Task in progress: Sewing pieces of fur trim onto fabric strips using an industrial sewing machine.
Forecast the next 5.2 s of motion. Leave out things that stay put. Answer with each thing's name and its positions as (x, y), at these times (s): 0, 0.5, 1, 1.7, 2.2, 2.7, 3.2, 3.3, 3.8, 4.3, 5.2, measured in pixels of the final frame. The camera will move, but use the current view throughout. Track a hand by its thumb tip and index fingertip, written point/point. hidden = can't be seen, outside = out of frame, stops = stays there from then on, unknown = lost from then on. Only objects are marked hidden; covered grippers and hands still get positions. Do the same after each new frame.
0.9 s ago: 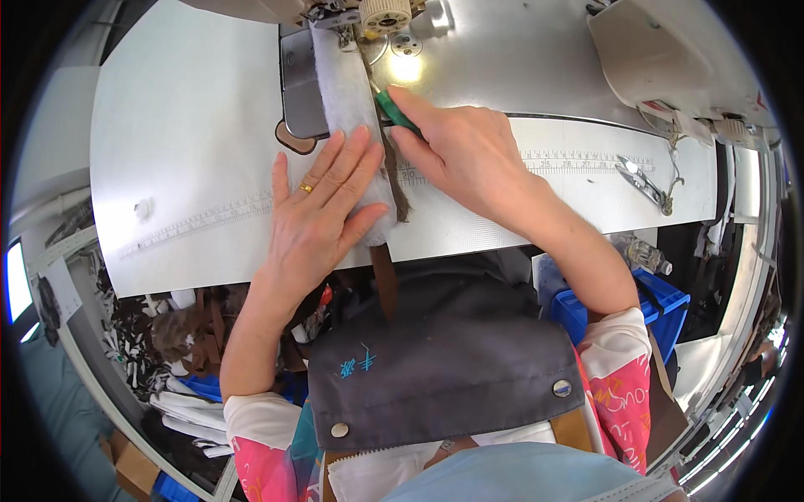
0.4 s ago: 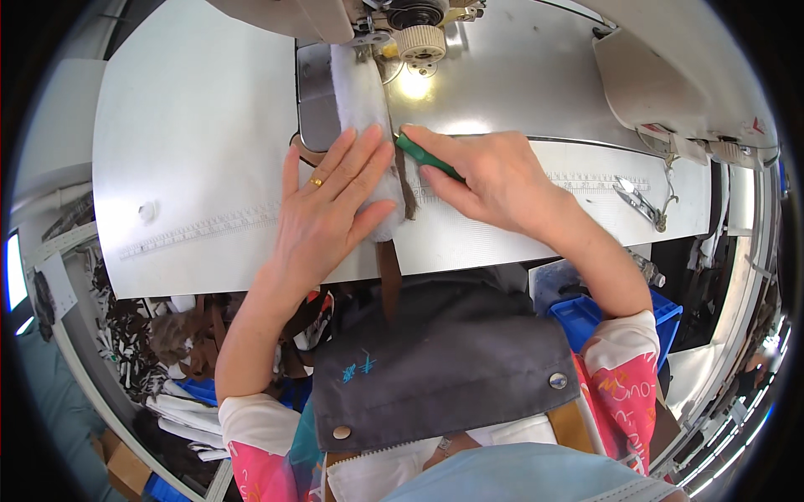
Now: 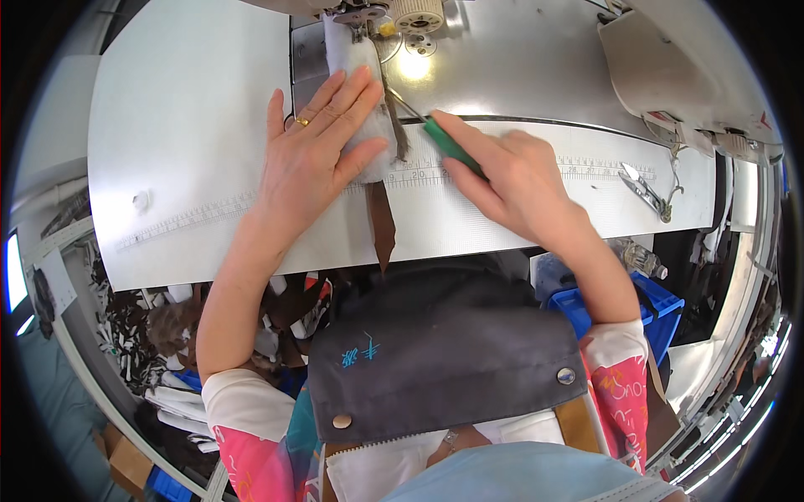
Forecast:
fur trim strip with white padding and brown fabric: (358, 85) (360, 92) (363, 88) (361, 86) (358, 80) (357, 68) (352, 51) (350, 52) (355, 40) (344, 52) (125, 196)
green-handled awl: (437, 133) (439, 152) (440, 153) (400, 176) (456, 149) (441, 108) (445, 96) (446, 99) (449, 74) (527, 79) (530, 73)
left hand: (374, 144)/(376, 86) (342, 148)/(333, 110) (371, 159)/(376, 141) (372, 165)/(378, 149) (364, 166)/(373, 151) (356, 136)/(370, 117) (353, 98)/(367, 79) (354, 96)/(363, 82) (350, 57)/(350, 50) (334, 50)/(340, 41) (127, 191)/(123, 200)
right hand: (454, 165)/(439, 119) (469, 175)/(437, 135) (468, 176)/(446, 141) (420, 204)/(414, 156) (486, 179)/(462, 135) (470, 124)/(438, 96) (475, 115)/(443, 83) (471, 115)/(444, 89) (474, 92)/(449, 60) (544, 101)/(532, 66) (545, 87)/(536, 58)

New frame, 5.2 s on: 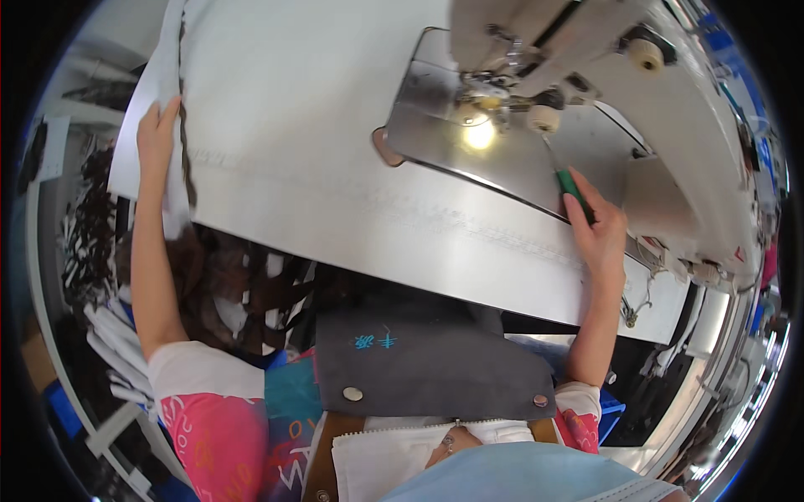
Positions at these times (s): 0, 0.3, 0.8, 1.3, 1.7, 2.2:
fur trim strip with white padding and brown fabric: (170, 107) (135, 383) hidden hidden hidden hidden
green-handled awl: (565, 181) (582, 175) (595, 165) (586, 187) stops
brown fur piece with white lining: hidden hidden (193, 210) (129, 280) (409, 303) (633, 310)
left hand: (175, 103)/(165, 109) (116, 368)/(117, 365) (236, 196)/(213, 181) (107, 298)/(90, 276) (456, 362)/(494, 380) (501, 372)/(552, 313)
right hand: (572, 196)/(574, 171) (583, 189)/(585, 166) (600, 175)/(604, 155) (448, 248)/(440, 205) (509, 300)/(472, 227) (682, 345)/(707, 300)

